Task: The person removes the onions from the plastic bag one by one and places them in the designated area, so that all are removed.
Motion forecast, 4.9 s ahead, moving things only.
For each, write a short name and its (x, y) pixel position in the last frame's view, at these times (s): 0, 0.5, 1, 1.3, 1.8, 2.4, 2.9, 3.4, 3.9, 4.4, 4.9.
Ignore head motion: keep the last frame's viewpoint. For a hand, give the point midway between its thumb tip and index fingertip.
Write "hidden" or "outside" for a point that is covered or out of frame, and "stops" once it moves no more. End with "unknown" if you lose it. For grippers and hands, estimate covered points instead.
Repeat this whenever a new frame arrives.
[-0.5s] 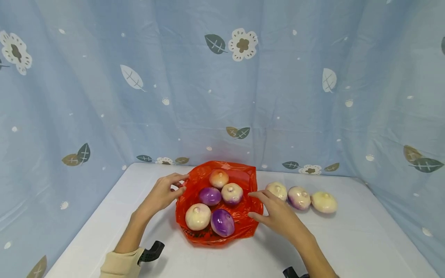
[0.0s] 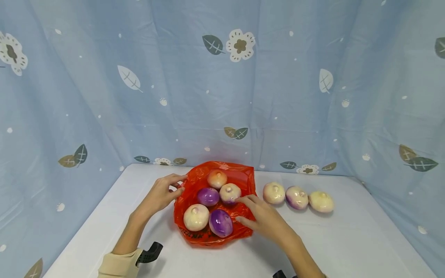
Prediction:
purple onion: (220, 222) (220, 222) (220, 222) (220, 222) (221, 222) (221, 222) (222, 222) (224, 220) (229, 214) (240, 205) (255, 197)
right hand: (235, 212) (227, 215) (221, 222) (219, 226) (219, 228) (219, 227) (220, 226) (222, 224) (228, 217) (240, 209) (255, 201)

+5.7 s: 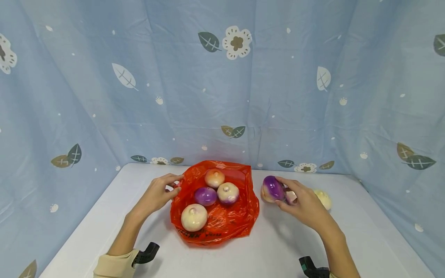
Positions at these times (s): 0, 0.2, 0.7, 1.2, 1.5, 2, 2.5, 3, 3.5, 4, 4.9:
purple onion: (273, 189) (278, 187) (294, 193) (316, 195) (323, 193) (341, 194) (345, 200) (344, 203) stops
right hand: (276, 193) (280, 191) (297, 197) (319, 199) (327, 198) (343, 198) (349, 202) (347, 204) (345, 205) (345, 206) (348, 202)

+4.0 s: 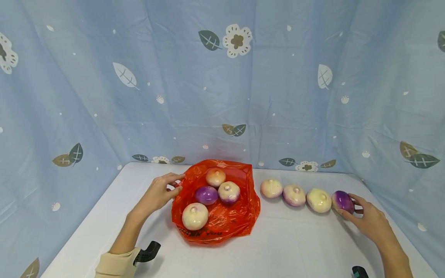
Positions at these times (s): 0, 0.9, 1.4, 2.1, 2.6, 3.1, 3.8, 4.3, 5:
right hand: (347, 205) (349, 201) (337, 198) (315, 199) (303, 201) (291, 205) (273, 213) (266, 218) (258, 220)

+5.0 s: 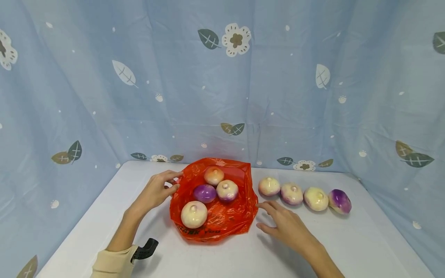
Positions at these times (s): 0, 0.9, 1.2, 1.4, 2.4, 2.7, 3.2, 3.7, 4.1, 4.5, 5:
cream onion with purple base: (227, 191) (227, 191) (227, 191) (227, 191) (227, 191) (226, 190) (226, 194) (228, 197) (229, 197) (229, 198) (233, 200)
right hand: (255, 218) (230, 204) (227, 199) (225, 198) (224, 196) (224, 194) (224, 198) (227, 201) (228, 200) (228, 202) (232, 204)

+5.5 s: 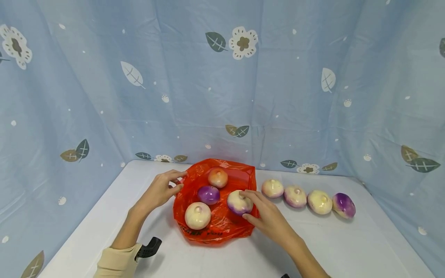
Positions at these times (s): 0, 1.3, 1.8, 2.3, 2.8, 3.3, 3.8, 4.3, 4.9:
cream onion with purple base: (240, 202) (270, 205) (274, 207) stops
right hand: (241, 208) (272, 210) (275, 213) (276, 213) (276, 213) (276, 212) stops

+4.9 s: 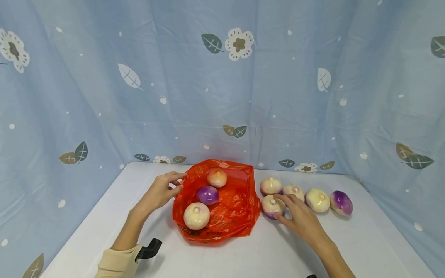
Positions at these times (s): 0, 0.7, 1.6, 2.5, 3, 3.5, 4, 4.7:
right hand: (275, 208) (270, 207) (253, 207) (226, 214) (208, 216) (195, 219) stops

